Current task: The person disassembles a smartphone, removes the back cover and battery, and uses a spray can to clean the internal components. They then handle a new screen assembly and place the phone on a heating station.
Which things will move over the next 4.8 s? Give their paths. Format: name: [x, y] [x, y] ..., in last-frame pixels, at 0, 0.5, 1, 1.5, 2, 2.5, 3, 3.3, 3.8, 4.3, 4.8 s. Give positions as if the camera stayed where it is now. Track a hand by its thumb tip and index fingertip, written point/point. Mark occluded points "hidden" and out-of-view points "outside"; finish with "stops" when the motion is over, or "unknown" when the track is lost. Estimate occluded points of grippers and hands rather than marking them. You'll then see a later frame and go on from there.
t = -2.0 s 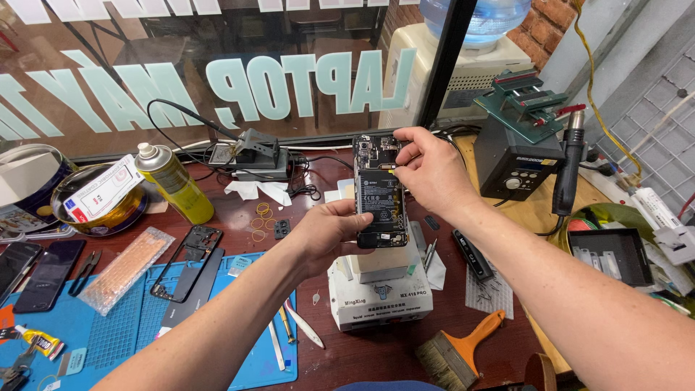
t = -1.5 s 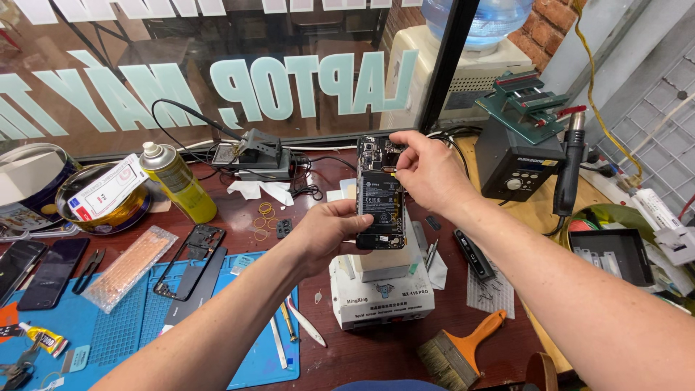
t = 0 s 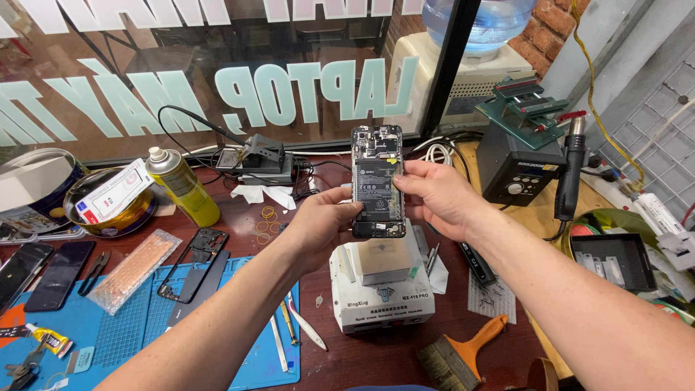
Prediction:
left hand: [360, 204]/[372, 197] [357, 206]/[370, 195] [356, 205]/[364, 193] [366, 196]/[377, 202] [366, 192]/[388, 201] [355, 206]/[359, 195] [357, 205]/[361, 195] [358, 203]/[366, 192] [356, 203]/[365, 191] [357, 201]/[366, 191] [367, 217]/[371, 185]
right hand: [398, 177]/[384, 174] [397, 179]/[384, 176] [390, 176]/[377, 175] [377, 182]/[373, 175] [380, 173]/[369, 172] [401, 177]/[386, 180] [402, 179]/[387, 183] [403, 179]/[389, 183] [402, 179]/[386, 183] [402, 180]/[388, 185] [407, 174]/[393, 181]

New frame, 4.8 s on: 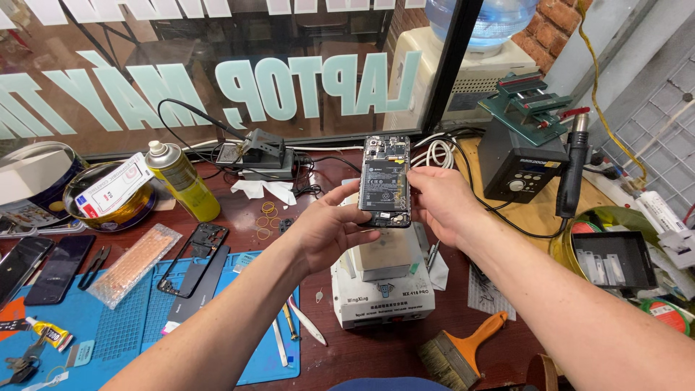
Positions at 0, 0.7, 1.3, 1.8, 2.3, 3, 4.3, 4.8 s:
opened smartphone with exposed battery: [386, 181] [384, 182] [382, 180] [380, 178] [371, 194] [375, 199] [393, 157] [394, 157]
left hand: [367, 214]/[371, 181] [364, 217]/[366, 185] [366, 220]/[370, 189] [365, 219]/[373, 201] [357, 189]/[364, 178] [361, 196]/[369, 181] [374, 186]/[384, 168] [375, 187]/[384, 168]
right hand: [407, 171]/[393, 178] [406, 173]/[392, 178] [406, 172]/[390, 173] [405, 172]/[388, 174] [395, 185]/[381, 185] [395, 176]/[386, 179] [375, 203]/[413, 137] [376, 202]/[416, 136]

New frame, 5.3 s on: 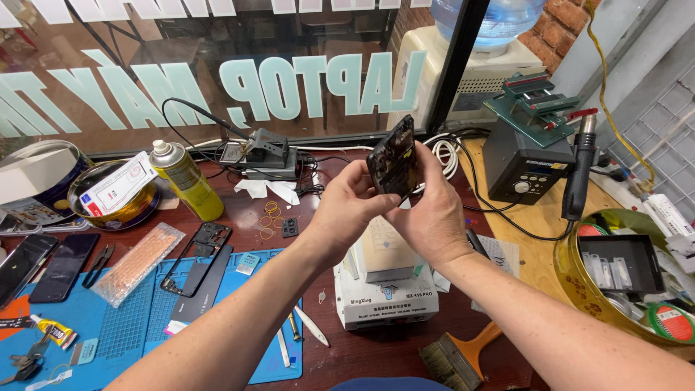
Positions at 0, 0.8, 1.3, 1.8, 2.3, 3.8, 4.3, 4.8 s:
opened smartphone with exposed battery: [394, 161] [271, 189] [217, 229] [162, 251] [138, 225] [137, 213] [145, 209] [148, 206]
white and pink toothbrush: [308, 323] [308, 323] [308, 323] [309, 293] [179, 152] [126, 189] [130, 176] [127, 189]
left hand: [392, 199]/[389, 171] [268, 184]/[270, 174] [222, 220]/[218, 205] [172, 251]/[175, 235] [142, 227]/[138, 211] [143, 220]/[148, 207] [151, 217]/[158, 199] [155, 212]/[160, 197]
right hand: [380, 202]/[414, 140] [375, 183]/[372, 175] [303, 256]/[304, 255] [301, 270]/[309, 266] [185, 154]/[196, 151] [172, 196]/[121, 166] [180, 181]/[131, 151] [182, 199]/[121, 164]

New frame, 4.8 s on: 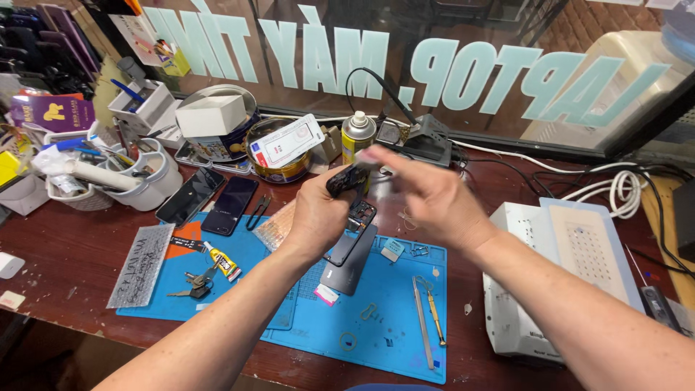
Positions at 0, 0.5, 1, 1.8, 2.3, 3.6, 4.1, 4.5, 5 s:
opened smartphone with exposed battery: [351, 182] [335, 197] [337, 182] [341, 182] [331, 185] [300, 178] [294, 167] [310, 172] [309, 177]
white and pink toothbrush: [400, 176] [422, 157] [387, 168] [384, 168] [375, 173] [376, 130] [371, 131] [367, 128] [356, 163]
left hand: [356, 190]/[362, 177] [340, 196]/[341, 180] [326, 179]/[335, 180] [332, 170]/[342, 178] [334, 171]/[344, 178] [270, 162]/[309, 155] [252, 139]/[307, 136] [271, 157]/[306, 157] [285, 163]/[309, 155]
right hand: [409, 190]/[371, 142] [418, 163]/[404, 129] [379, 167]/[361, 156] [375, 169]/[356, 151] [367, 175]/[347, 158] [375, 130]/[361, 110] [379, 142]/[361, 115] [363, 127]/[352, 101] [353, 170]/[323, 137]

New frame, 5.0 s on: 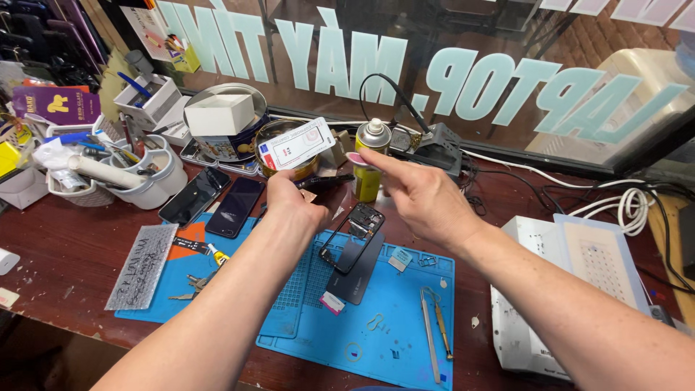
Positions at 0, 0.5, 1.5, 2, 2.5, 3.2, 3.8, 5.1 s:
opened smartphone with exposed battery: [324, 182] [325, 187] [327, 195] [302, 194] [313, 178] [329, 192] [323, 192] [312, 188]
white and pink toothbrush: [389, 177] [377, 188] [400, 180] [416, 141] [394, 137] [369, 144] [415, 135] [346, 213]
left hand: [300, 167]/[324, 160] [307, 176]/[333, 170] [300, 186]/[334, 180] [267, 167]/[318, 177] [292, 143]/[326, 171] [318, 150]/[341, 184] [279, 149]/[345, 175] [307, 166]/[321, 175]
right hand: [376, 181]/[347, 145] [379, 196]/[345, 151] [388, 192]/[353, 153] [412, 143]/[404, 114] [399, 146]/[376, 117] [373, 151]/[326, 115] [410, 134]/[406, 103] [358, 213]/[325, 176]

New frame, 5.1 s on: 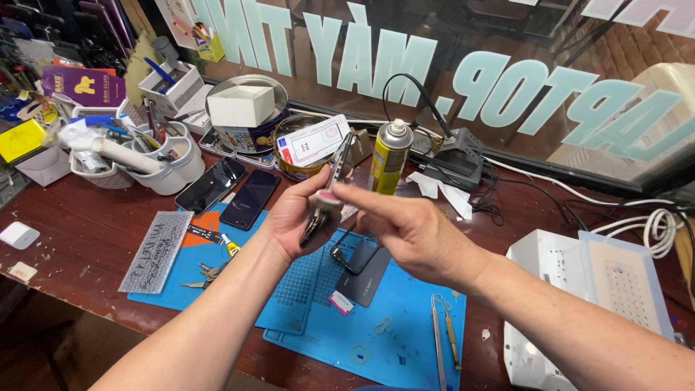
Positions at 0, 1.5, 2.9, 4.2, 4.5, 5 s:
opened smartphone with exposed battery: [329, 187] [372, 193] [403, 201] [312, 212] [387, 232] [610, 279]
white and pink toothbrush: [364, 215] [473, 157] [454, 311] stops
left hand: [326, 164]/[339, 174] [379, 201]/[382, 192] [397, 192]/[411, 183] [308, 206]/[314, 197] [380, 223]/[390, 216] [551, 254]/[549, 254]
right hand: [376, 216]/[346, 176] [460, 157]/[435, 116] [441, 230]/[428, 226] [403, 290]/[401, 292] [427, 225]/[406, 233] [634, 283]/[616, 270]

